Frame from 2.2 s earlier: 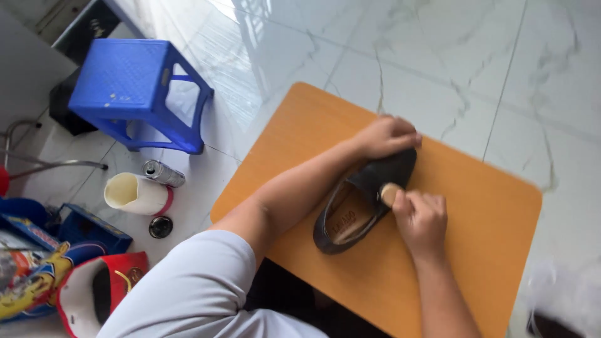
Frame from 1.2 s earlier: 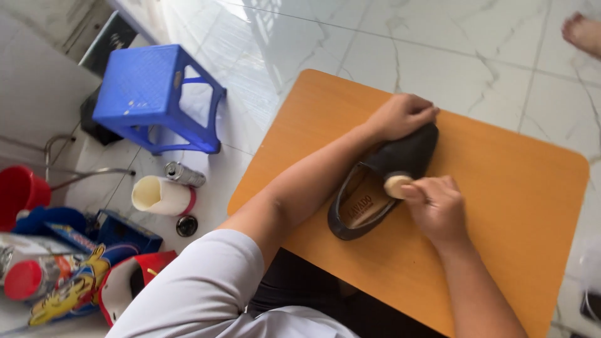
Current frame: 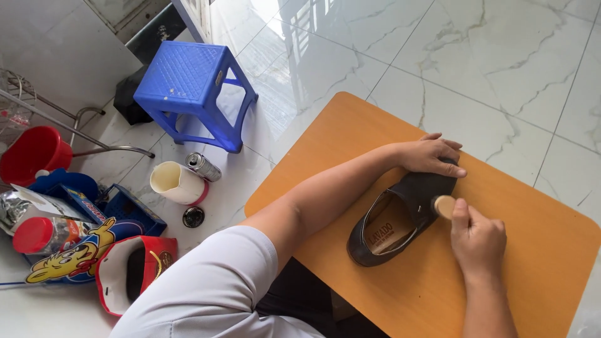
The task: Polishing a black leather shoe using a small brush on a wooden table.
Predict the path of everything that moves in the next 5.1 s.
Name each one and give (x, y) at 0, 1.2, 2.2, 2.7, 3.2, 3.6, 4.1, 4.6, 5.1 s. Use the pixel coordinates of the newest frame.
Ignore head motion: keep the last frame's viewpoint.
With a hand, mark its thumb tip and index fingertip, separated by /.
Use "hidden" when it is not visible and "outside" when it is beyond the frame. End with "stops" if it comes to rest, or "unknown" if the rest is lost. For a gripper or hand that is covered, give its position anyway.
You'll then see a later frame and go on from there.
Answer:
small wooden shoe brush: (446, 207) (444, 219) (444, 209) (443, 205) (447, 218) (449, 208) (418, 217) (442, 203) (437, 210)
left hand: (463, 174)/(445, 174) (468, 150)/(439, 155) (483, 157)/(469, 175) (476, 171)/(456, 172) (475, 169)/(451, 168) (476, 169)/(452, 170) (467, 154)/(463, 164) (479, 166)/(455, 165) (475, 167)/(455, 167)
right hand: (462, 205)/(462, 229) (463, 217)/(466, 242) (461, 207)/(459, 226) (458, 203)/(461, 225) (470, 219)/(459, 227) (468, 207)/(465, 227) (433, 210)/(438, 232) (458, 199)/(454, 222) (453, 204)/(452, 227)

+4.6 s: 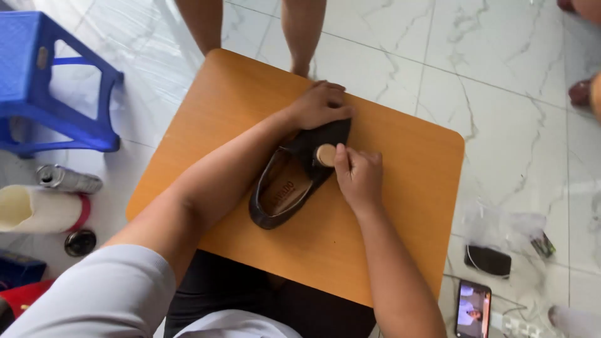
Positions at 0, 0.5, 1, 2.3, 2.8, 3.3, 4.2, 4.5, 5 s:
small wooden shoe brush: (328, 155) (324, 163) (317, 169) (322, 161) (320, 162) (321, 164) (317, 162) (327, 152) (320, 160)
right hand: (340, 147)/(343, 169) (335, 153)/(341, 176) (328, 160)/(333, 181) (335, 152)/(338, 172) (333, 153)/(342, 172) (333, 157)/(337, 176) (314, 166)/(331, 173) (321, 159)/(340, 167) (314, 166)/(333, 173)

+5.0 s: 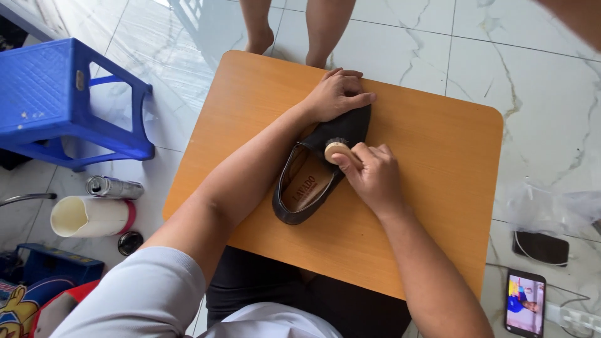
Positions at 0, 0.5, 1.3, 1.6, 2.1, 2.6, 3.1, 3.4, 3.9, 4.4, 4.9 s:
small wooden shoe brush: (339, 152) (345, 148) (341, 152) (341, 150) (342, 149) (348, 139) (355, 137) (341, 147) (356, 139) (327, 161) (335, 156)
right hand: (333, 159)/(354, 164) (339, 152)/(360, 160) (338, 156)/(357, 166) (339, 156)/(357, 162) (340, 153)/(358, 162) (346, 143)/(363, 155) (351, 140)/(368, 157) (337, 152)/(357, 161) (354, 143)/(370, 157) (323, 167)/(341, 178) (333, 161)/(347, 169)

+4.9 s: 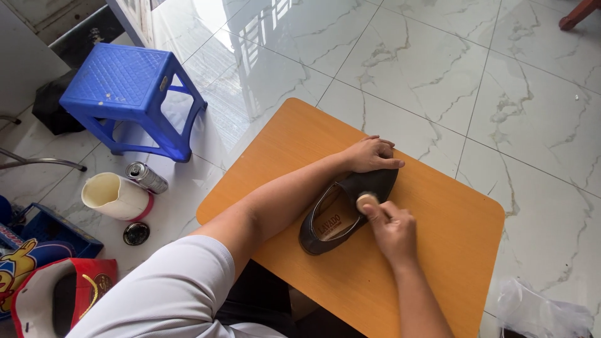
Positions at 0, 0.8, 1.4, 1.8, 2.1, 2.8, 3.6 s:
small wooden shoe brush: (368, 204) (366, 207) (391, 190) (383, 192) (357, 206) (382, 196) (383, 198)
left hand: (403, 164)/(386, 169) (404, 165)/(386, 170) (404, 166)/(389, 171) (414, 175)/(388, 172) (413, 174)/(389, 172) stops
right hand: (366, 207)/(375, 218) (359, 212)/(371, 222) (386, 191)/(403, 217) (381, 198)/(395, 215) (358, 212)/(363, 221) (376, 198)/(391, 211) (380, 201)/(394, 221)

